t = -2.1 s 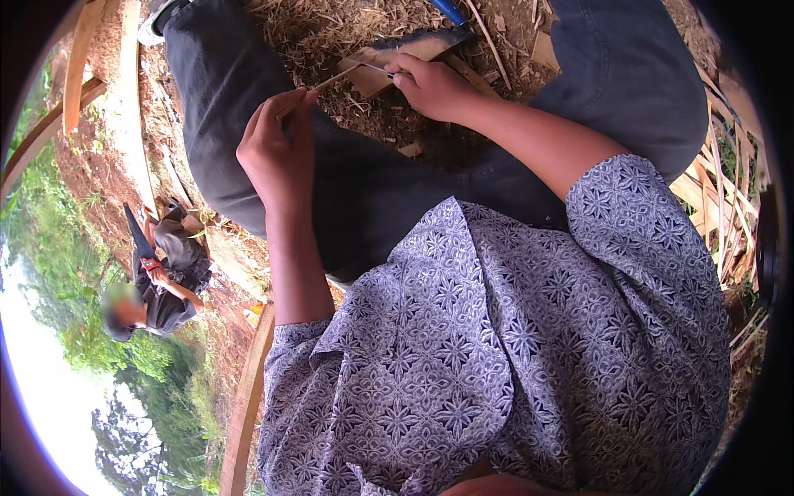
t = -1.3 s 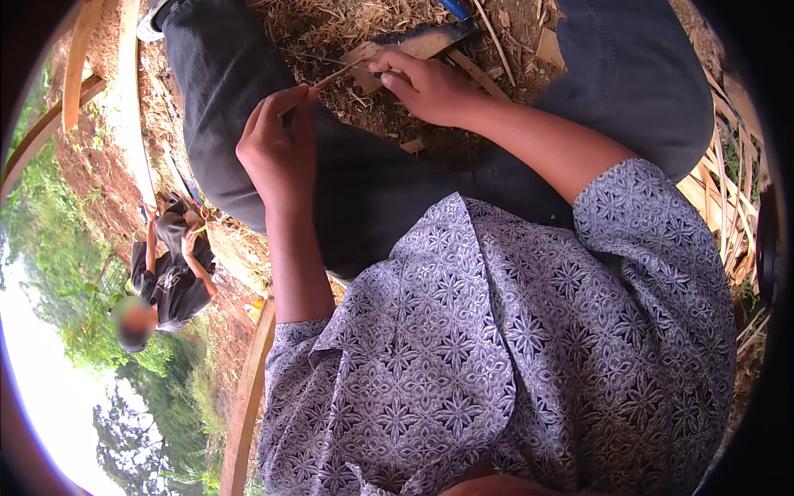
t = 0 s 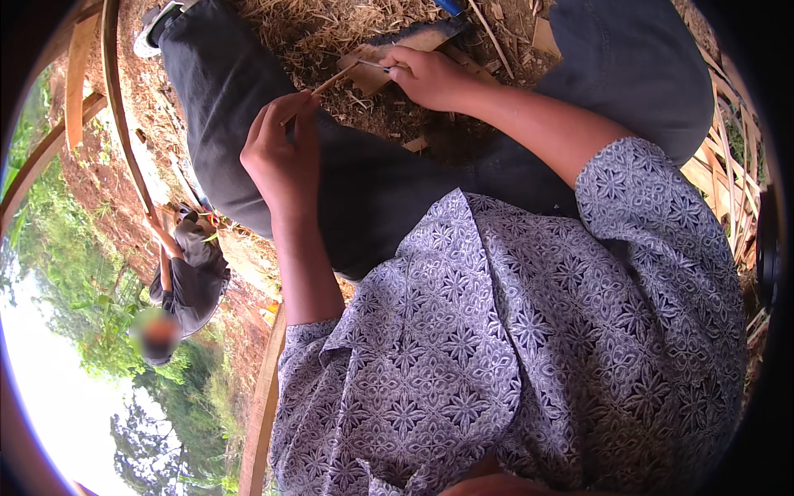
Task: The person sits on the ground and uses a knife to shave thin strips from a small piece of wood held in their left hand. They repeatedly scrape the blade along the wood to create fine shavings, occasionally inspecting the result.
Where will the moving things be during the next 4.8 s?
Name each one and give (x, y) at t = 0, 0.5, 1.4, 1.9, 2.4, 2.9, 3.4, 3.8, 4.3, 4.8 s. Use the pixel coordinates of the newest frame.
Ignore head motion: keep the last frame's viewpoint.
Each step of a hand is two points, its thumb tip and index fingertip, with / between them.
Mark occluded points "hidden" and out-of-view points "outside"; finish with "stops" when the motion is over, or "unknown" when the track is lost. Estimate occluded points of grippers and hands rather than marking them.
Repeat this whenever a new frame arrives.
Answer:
thin wooden stick: (324, 86) (326, 88) (324, 89) (318, 89) (317, 93) (313, 92) stops
curved knife with wooden handle: (386, 68) (380, 72) (363, 78) (382, 70) (382, 75) (364, 79) (387, 67) (378, 70) (387, 69) (363, 73)
left hand: (312, 103)/(307, 99) (307, 103)/(305, 99) (309, 102)/(303, 98) (308, 99)/(302, 97) (305, 98)/(298, 97) (304, 98)/(293, 98) (303, 99)/(289, 99) (301, 93)/(286, 94) stops

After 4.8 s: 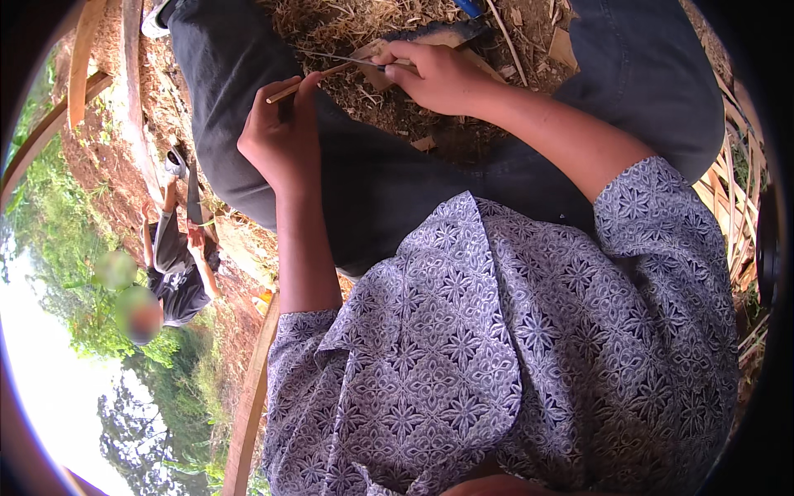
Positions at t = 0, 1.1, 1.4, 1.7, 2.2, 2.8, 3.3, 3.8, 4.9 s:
curved knife with wooden handle: (377, 64) (394, 65) (385, 65) (401, 64) (385, 67) (399, 63) (393, 67) (383, 69) (402, 58)
left hand: (310, 80)/(297, 77) (310, 83)/(301, 78) (312, 82)/(306, 78) (314, 87)/(308, 81) (315, 87)/(310, 81) (316, 89)/(313, 80) (316, 88)/(312, 80) stops
right hand: (398, 68)/(391, 59) (400, 67)/(392, 57) (399, 68)/(393, 59) (393, 66)/(387, 55) (401, 70)/(395, 61) (397, 66)/(389, 55) (400, 69)/(394, 59) (400, 71)/(391, 59) (408, 54)/(400, 44)

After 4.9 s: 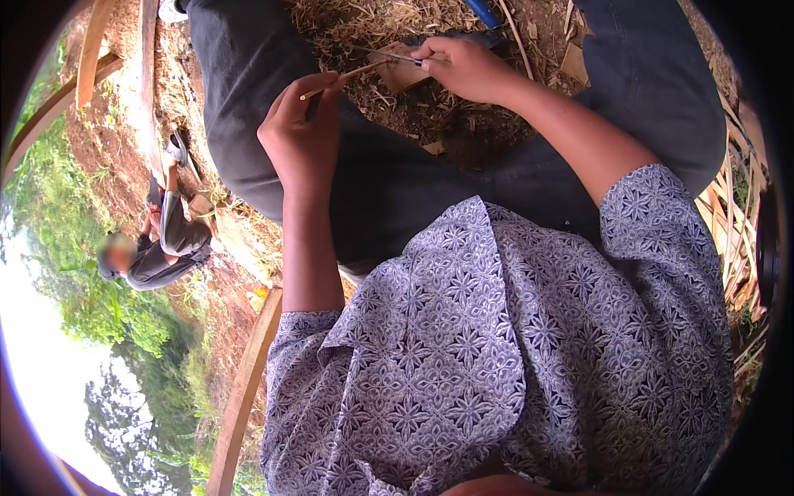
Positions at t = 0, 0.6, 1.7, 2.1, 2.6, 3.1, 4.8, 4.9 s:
thin wooden stick: (346, 76) (282, 226) (334, 281) (322, 281) (350, 108) (415, 66) (309, 73) (309, 74)
curved knife with wooden handle: (417, 62) (437, 30) (437, 30) (437, 30) (437, 30) (437, 30) outside outside
left hand: (332, 83)/(324, 79) (200, 258)/(194, 211) (205, 331)/(211, 285) (219, 313)/(238, 280) (422, 180)/(448, 141) (389, 124)/(411, 146) (229, 136)/(248, 150) (229, 138)/(248, 152)
right hand: (423, 59)/(414, 48) (442, 188)/(431, 166) (550, 231)/(517, 199) (500, 266)/(493, 257) (443, 165)/(432, 169) outside/(428, 21) (467, 11)/outside (471, 8)/outside

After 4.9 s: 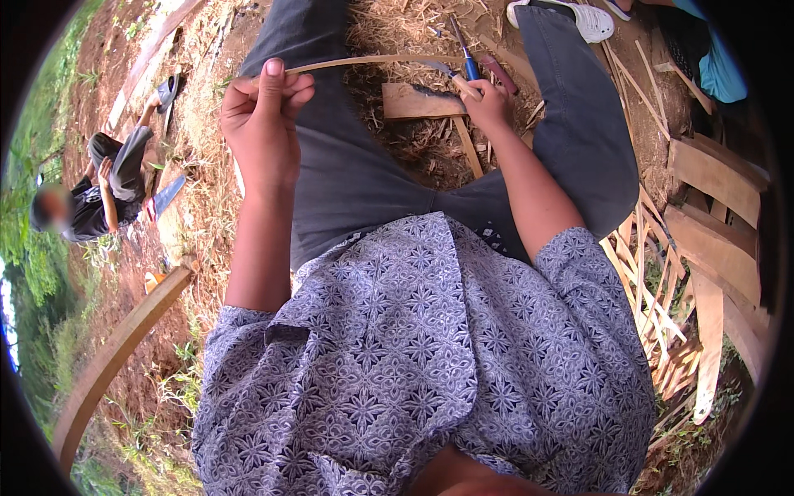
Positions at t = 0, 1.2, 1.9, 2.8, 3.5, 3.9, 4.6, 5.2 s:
thin wooden stick: (350, 61) (356, 81) (362, 90) (360, 96) stops
curved knife with wooden handle: (453, 76) (432, 64) (388, 113) (380, 112) (387, 119) (389, 119) (380, 115) (388, 122)
left hand: (269, 66)/(271, 87) (359, 57)/(333, 74) (352, 79)/(343, 88) (345, 90)/(340, 96) (341, 91)/(336, 98) (338, 92)/(331, 102) stops
right hand: (464, 96)/(472, 85) (436, 71)/(433, 76) (397, 131)/(385, 103) (387, 135)/(375, 107) (389, 139)/(378, 116) (390, 138)/(375, 118) (384, 140)/(369, 114) (398, 143)/(385, 120)

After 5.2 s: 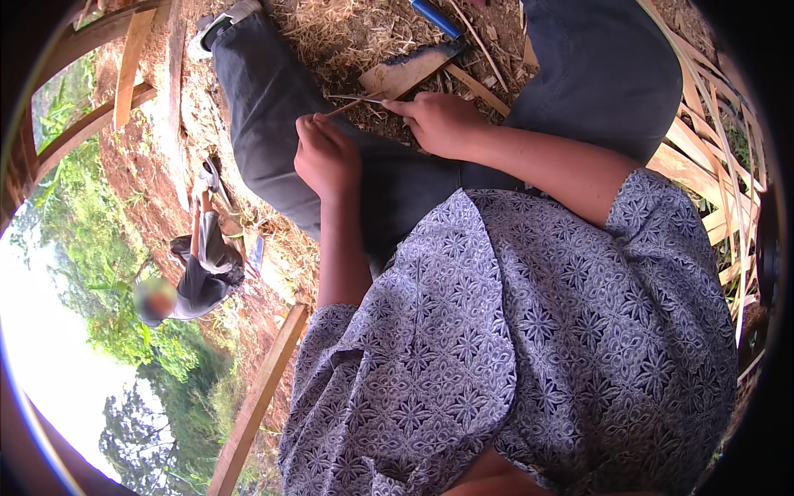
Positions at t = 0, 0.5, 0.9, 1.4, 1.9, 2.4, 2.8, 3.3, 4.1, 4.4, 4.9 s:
curved knife with wooden handle: (390, 105) (376, 108) (394, 103) (373, 115) (385, 108) (373, 117) (385, 112) (368, 120) (375, 120) (375, 117) (398, 108)
left hand: (317, 115)/(320, 122) (319, 114)/(323, 123) (320, 113)/(324, 121) (325, 118)/(331, 127) (329, 119)/(332, 127) (330, 121)/(330, 127) (326, 123)/(329, 127) (330, 123)/(329, 127) (327, 128)/(329, 133) (332, 130)/(331, 135) (335, 128)/(333, 131)
right hand: (413, 118)/(389, 103) (404, 119)/(378, 106) (414, 116)/(391, 105) (403, 130)/(373, 115) (410, 125)/(380, 109) (402, 129)/(371, 114) (410, 123)/(383, 109) (401, 131)/(369, 121) (407, 126)/(381, 116) (405, 131)/(379, 120) (420, 119)/(395, 107)

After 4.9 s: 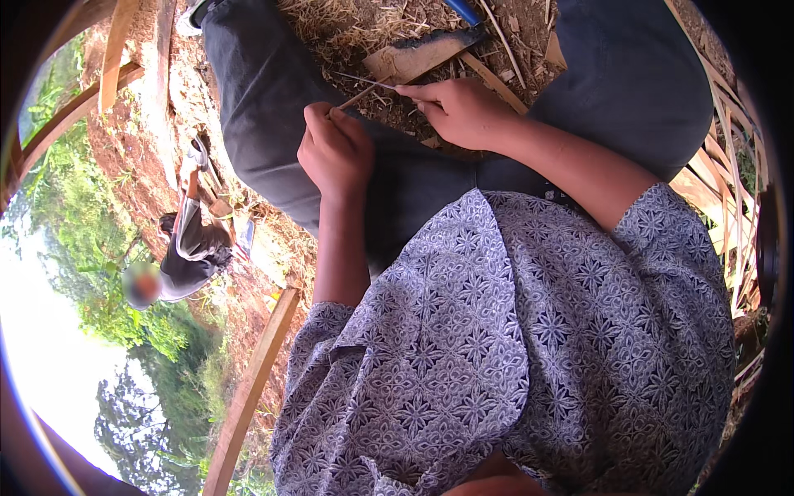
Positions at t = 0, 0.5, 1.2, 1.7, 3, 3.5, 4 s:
thin wooden stick: (350, 102) (354, 101) (351, 100) (354, 102) (347, 94) (343, 67) (365, 55)
curved knife with wooden handle: (402, 91) (373, 103) (372, 97) (408, 89) (412, 85) (415, 58) (388, 52)
left hand: (336, 110)/(332, 113) (338, 110)/(335, 111) (339, 112)/(335, 111) (341, 112)/(337, 113) (332, 98)/(331, 102) (329, 67)/(324, 74) (358, 59)/(354, 64)
right hand: (425, 103)/(398, 89) (409, 118)/(376, 102) (404, 111)/(370, 94) (434, 108)/(407, 90) (432, 104)/(409, 85) (425, 68)/(407, 56) (410, 63)/(392, 53)

